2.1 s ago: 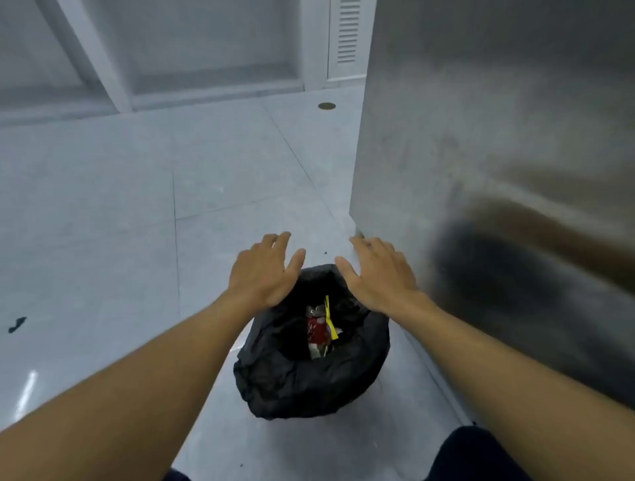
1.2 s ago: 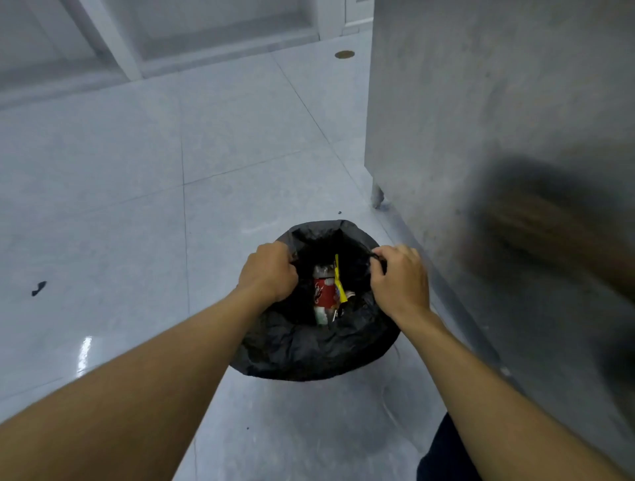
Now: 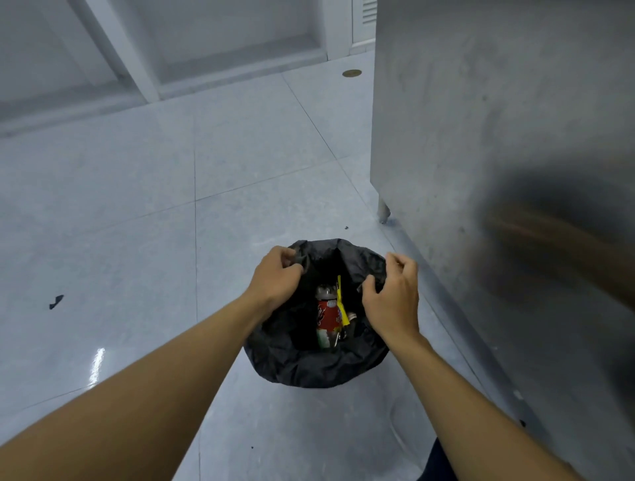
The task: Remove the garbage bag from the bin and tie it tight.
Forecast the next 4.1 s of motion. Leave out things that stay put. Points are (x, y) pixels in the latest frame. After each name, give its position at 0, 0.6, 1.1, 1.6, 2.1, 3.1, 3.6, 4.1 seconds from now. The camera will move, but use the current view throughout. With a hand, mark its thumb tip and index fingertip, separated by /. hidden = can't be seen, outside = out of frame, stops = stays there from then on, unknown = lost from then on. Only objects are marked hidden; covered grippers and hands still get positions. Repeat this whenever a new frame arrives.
black garbage bag: (319, 317) (323, 314) (322, 327) (319, 347) (325, 345) (319, 349) (321, 340) (314, 331)
left hand: (296, 269)/(295, 258) (290, 267)/(305, 265) (306, 265)/(311, 281) (302, 329)/(287, 295) (304, 300)/(313, 286) (295, 329)/(330, 288) (295, 378)/(328, 291) (290, 329)/(321, 285)
right hand: (369, 274)/(383, 261) (369, 267)/(361, 257) (351, 273)/(372, 254) (366, 293)/(372, 286) (356, 314)/(349, 293) (360, 337)/(345, 318) (356, 298)/(358, 294) (342, 311)/(346, 282)

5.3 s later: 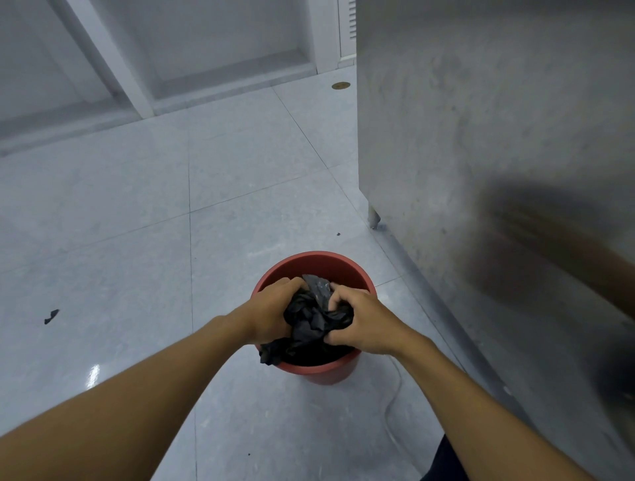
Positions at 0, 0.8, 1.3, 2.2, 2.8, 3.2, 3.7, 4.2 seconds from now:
left hand: (301, 329)/(307, 298) (306, 298)/(302, 287) (312, 343)/(310, 267) (309, 316)/(319, 278) (321, 338)/(319, 275) (332, 311)/(329, 294) (328, 307)/(329, 302) (328, 307)/(330, 299)
right hand: (328, 340)/(329, 316) (330, 319)/(319, 284) (334, 316)/(323, 295) (318, 328)/(314, 286) (321, 308)/(321, 291) (346, 297)/(322, 292) (356, 294)/(342, 277) (358, 273)/(361, 263)

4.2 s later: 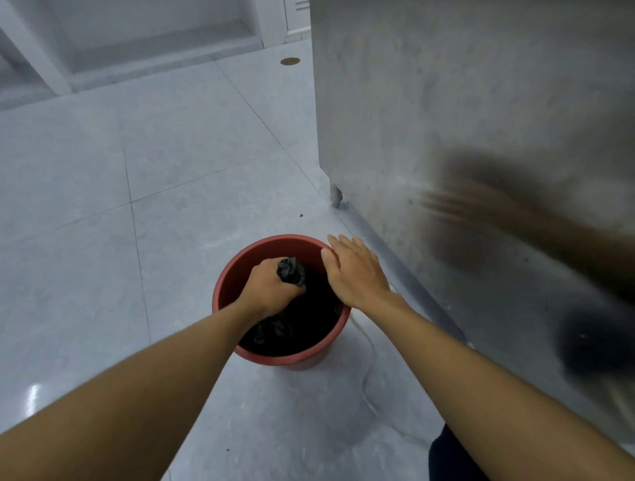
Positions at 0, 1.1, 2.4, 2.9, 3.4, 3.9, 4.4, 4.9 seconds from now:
clear plastic tie strip: (364, 382) (368, 392) (250, 280) (303, 284) (306, 281) (308, 278) (298, 271) (310, 293)
left hand: (300, 288)/(302, 280) (305, 283)/(303, 271) (306, 312)/(303, 286) (295, 287)/(286, 279) (290, 260)/(286, 266) (293, 296)/(281, 262) (285, 268)/(290, 264) (280, 251)/(279, 263)
right hand: (328, 251)/(330, 241) (370, 367)/(377, 355) (306, 276)/(295, 274) (304, 285)/(299, 289) (284, 329)/(295, 320) (292, 288)/(294, 288) (298, 273)/(293, 287) (311, 295)/(313, 310)

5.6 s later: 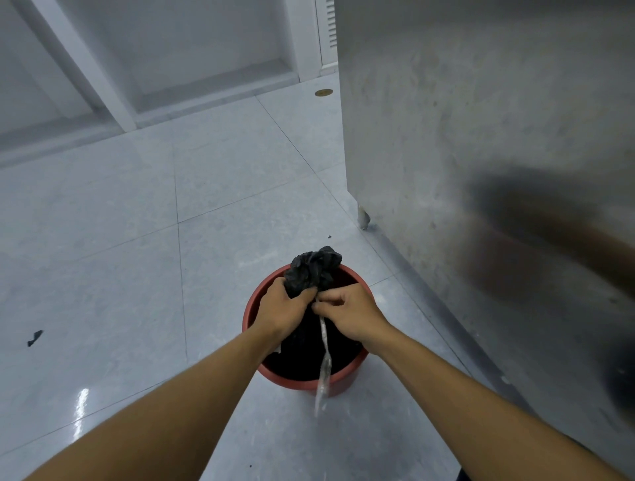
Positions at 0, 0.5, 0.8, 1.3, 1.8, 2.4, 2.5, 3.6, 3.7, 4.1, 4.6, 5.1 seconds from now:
black garbage bag: (311, 317) (321, 307) (319, 312) stops
clear plastic tie strip: (323, 332) (319, 336) (300, 331) (300, 327) (327, 328) (309, 322) (312, 322) (300, 320) (301, 320) (302, 319) (297, 318) (306, 307)
left hand: (313, 289)/(309, 285) (308, 283)/(322, 299) (302, 294)/(319, 299) (319, 304)/(316, 308) (317, 304)/(325, 309) (320, 304)/(320, 308) (318, 306)/(321, 307) (317, 303)/(317, 298) (318, 302)/(319, 298) (319, 298)/(312, 291) (316, 294)/(310, 272) (310, 299)/(320, 283)
right hand: (315, 305)/(309, 301) (320, 308)/(317, 311) (318, 298)/(314, 296) (317, 297)/(318, 296) (322, 299)/(325, 296) (321, 302)/(322, 298) (322, 301)/(322, 297) (325, 310)/(321, 292) (324, 305)/(318, 297) (321, 296)/(318, 294) (322, 295)/(316, 293) (328, 290)/(318, 287)

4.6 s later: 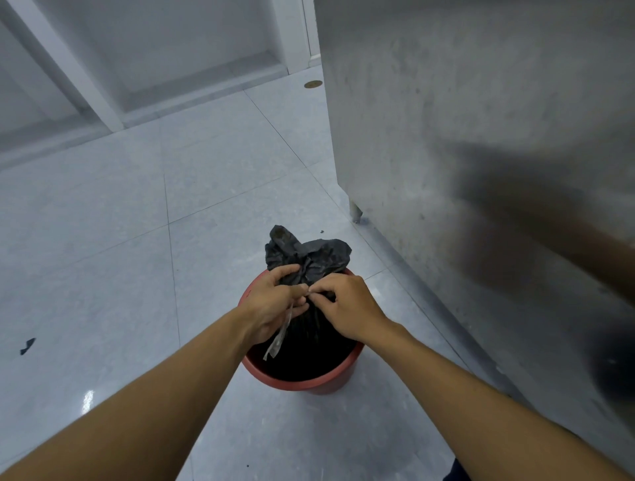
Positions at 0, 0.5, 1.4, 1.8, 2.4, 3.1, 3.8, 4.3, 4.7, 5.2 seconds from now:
black garbage bag: (308, 312) (308, 312) (308, 312) (308, 312) (308, 312) (308, 312) (308, 312) (295, 318) (287, 309) outside
clear plastic tie strip: (287, 317) (295, 306) (306, 289) (306, 290) (308, 291) (305, 297) (305, 301) (275, 340) (215, 281) (1, 72)
left hand: (305, 292)/(299, 270) (299, 298)/(308, 281) (302, 288)/(304, 293) (305, 300)/(311, 294) (311, 294)/(312, 286) (282, 301)/(285, 296) (270, 305)/(274, 298) (287, 291)/(304, 273) (274, 269)/(280, 268) outside
right hand: (311, 293)/(305, 291) (317, 287)/(306, 285) (313, 298)/(305, 294) (310, 297)/(303, 293) (313, 296)/(306, 291) (324, 294)/(318, 290) (345, 296)/(341, 287) (292, 318)/(301, 263) (289, 282)/(285, 256) outside

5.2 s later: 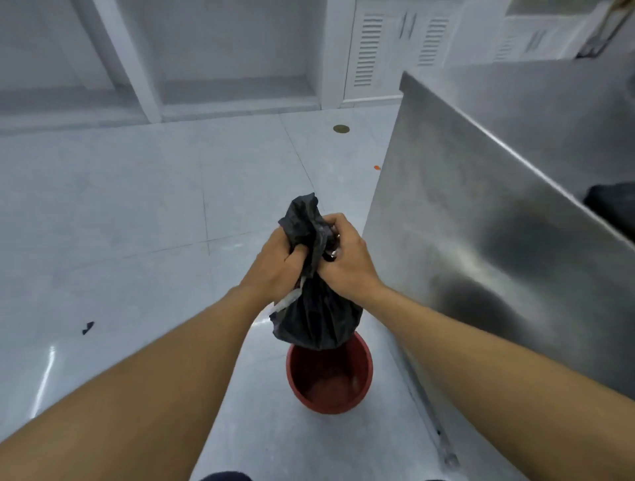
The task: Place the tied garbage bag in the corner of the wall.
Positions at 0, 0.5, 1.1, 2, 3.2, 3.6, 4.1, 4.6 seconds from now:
black garbage bag: (315, 293) outside hidden hidden hidden hidden hidden hidden
clear plastic tie strip: (289, 299) outside hidden hidden hidden hidden hidden hidden
left hand: (303, 246)/(317, 238) outside unknown
right hand: (312, 254)/(317, 230) outside unknown

